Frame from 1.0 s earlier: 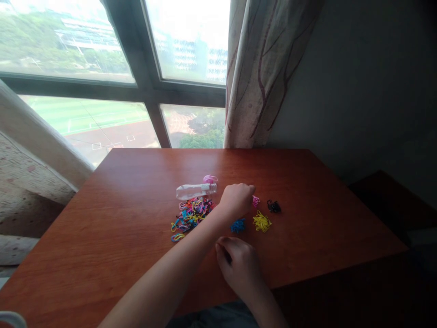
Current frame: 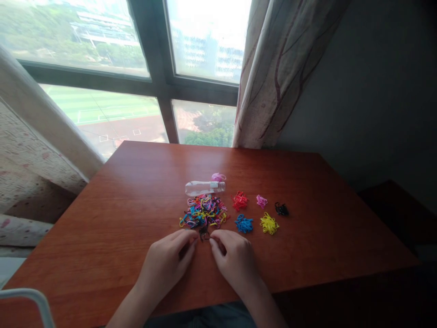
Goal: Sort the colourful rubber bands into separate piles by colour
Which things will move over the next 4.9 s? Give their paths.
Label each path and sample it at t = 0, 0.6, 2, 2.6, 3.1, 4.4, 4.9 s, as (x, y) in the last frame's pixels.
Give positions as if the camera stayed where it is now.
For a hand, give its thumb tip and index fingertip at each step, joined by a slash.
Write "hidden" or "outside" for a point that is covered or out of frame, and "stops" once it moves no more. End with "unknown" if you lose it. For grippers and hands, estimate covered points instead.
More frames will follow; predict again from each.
black rubber band: (206, 236) (266, 219) hidden hidden hidden hidden hidden
blue rubber band: hidden hidden hidden (198, 244) (203, 240) (214, 238) (248, 222)
left hand: (193, 242)/(197, 241) (193, 242)/(197, 243) (185, 231)/(186, 228) (192, 249)/(194, 248) (198, 242)/(197, 243) (210, 238)/(211, 239) (244, 218)/(243, 221)
right hand: (215, 240)/(211, 243) (270, 223)/(268, 222) (235, 243)/(228, 242) (235, 245)/(228, 244) (235, 244)/(227, 245) (235, 244)/(227, 245) (236, 245)/(232, 254)

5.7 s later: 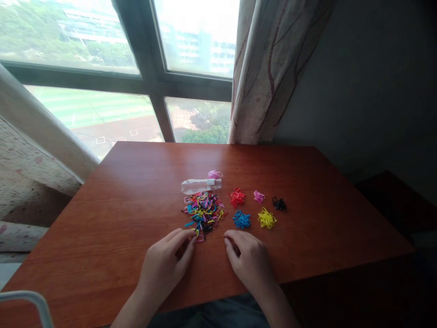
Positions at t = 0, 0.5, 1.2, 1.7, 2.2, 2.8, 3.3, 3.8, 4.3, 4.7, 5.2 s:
black rubber band: hidden hidden hidden (205, 237) (208, 236) (281, 208) (277, 204) (275, 203) hidden hidden hidden
yellow rubber band: hidden hidden hidden hidden hidden (195, 231) (195, 231) (195, 231) (195, 231) (201, 240) (200, 242)
left hand: (192, 240)/(196, 237) (196, 246)/(201, 244) (197, 246)/(203, 244) (197, 245)/(202, 243) (196, 245)/(201, 243) (195, 246)/(200, 243) (195, 245)/(201, 243) (195, 244)/(201, 242) (191, 244)/(194, 242) (195, 244)/(199, 243) (194, 245)/(196, 245)
right hand: (230, 239)/(223, 240) (215, 232)/(210, 233) (214, 229)/(209, 229) (211, 243)/(207, 244) (215, 241)/(211, 245) (287, 209)/(285, 210) (283, 204)/(280, 204) (280, 206)/(278, 207) (233, 235)/(227, 237) (227, 241)/(220, 242) (226, 240)/(220, 243)

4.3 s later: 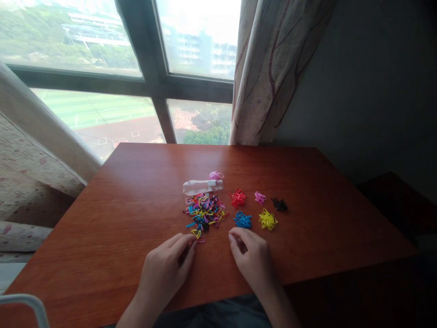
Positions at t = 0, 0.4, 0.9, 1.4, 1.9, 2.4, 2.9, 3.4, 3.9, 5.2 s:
pink rubber band: (201, 241) (198, 246) (197, 245) (196, 245) (195, 245) (199, 243) (200, 245) (225, 227) (265, 199) hidden
yellow rubber band: (197, 234) (203, 241) (202, 242) (203, 242) (204, 243) (257, 224) (271, 223) hidden hidden hidden
left hand: (193, 244)/(196, 242) (197, 245)/(200, 244) (196, 245)/(197, 246) (197, 244)/(200, 245) (194, 246)/(199, 245) (195, 246)/(196, 245) (194, 247)/(195, 249) (219, 227)/(219, 230) (263, 199)/(262, 190) (191, 244)/(195, 244)
right hand: (234, 236)/(229, 238) (228, 242)/(222, 243) (227, 241)/(222, 244) (221, 244)/(217, 246) (214, 244)/(209, 247) (263, 230)/(261, 229) (275, 227)/(275, 224) (227, 246)/(222, 249) (230, 245)/(223, 247) (227, 238)/(222, 234)

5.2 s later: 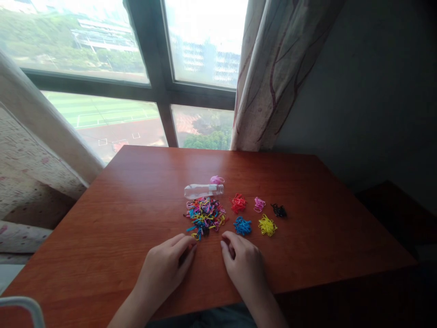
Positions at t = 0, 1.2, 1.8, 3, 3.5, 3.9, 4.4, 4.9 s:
black rubber band: hidden (212, 234) (213, 236) (263, 224) (284, 214) (283, 207) hidden hidden
left hand: (191, 248)/(194, 248) (191, 244)/(195, 243) (190, 248)/(195, 246) (195, 248)/(200, 241) stops
right hand: (227, 243)/(222, 239) (218, 240)/(213, 239) (219, 240)/(214, 240) (266, 228)/(264, 225) (290, 220)/(288, 216) (287, 207)/(283, 205) (286, 203)/(280, 201) (242, 235)/(234, 234)

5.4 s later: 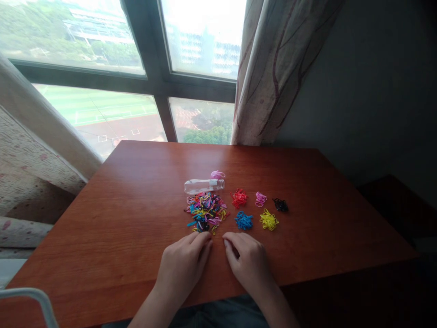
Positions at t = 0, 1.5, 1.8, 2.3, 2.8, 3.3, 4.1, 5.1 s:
pink rubber band: hidden hidden hidden hidden (200, 228) (266, 208) (260, 203) (260, 203)
black rubber band: hidden hidden hidden (212, 227) (214, 231) hidden hidden (284, 206)
left hand: (208, 241)/(210, 240) (197, 227)/(197, 227) (194, 225)/(193, 226) (204, 232)/(204, 236) (202, 228)/(201, 229) (264, 211)/(264, 211) (240, 211)/(244, 214) (199, 243)/(203, 244)
right hand: (230, 241)/(222, 241) (230, 241)/(222, 242) (230, 241)/(222, 242) (216, 236)/(213, 227) (219, 237)/(215, 238) (224, 250)/(219, 253) (221, 244)/(216, 244) (290, 208)/(288, 206)

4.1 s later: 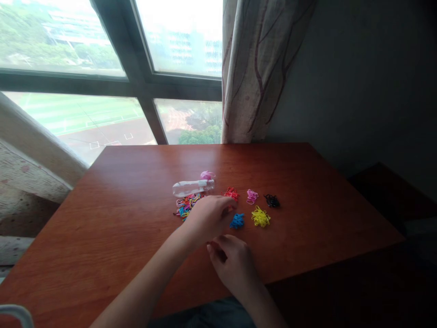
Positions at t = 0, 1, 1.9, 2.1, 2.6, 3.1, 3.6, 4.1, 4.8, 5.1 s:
black rubber band: hidden hidden hidden hidden hidden hidden (200, 231) (199, 231) (202, 233) (242, 226)
left hand: (230, 211)/(234, 213) (189, 247)/(194, 247) (184, 244)/(189, 241) (180, 237)/(181, 234) (180, 237)/(182, 234) (181, 238)/(182, 239) (182, 238)/(183, 239) stops
right hand: (213, 246)/(208, 247) (280, 204)/(280, 202) (251, 220)/(246, 218) (225, 236)/(219, 236) (215, 247)/(208, 248) (215, 246)/(208, 247) (215, 245)/(208, 246) (203, 237)/(202, 234) (211, 234)/(206, 237) (248, 231)/(245, 227)

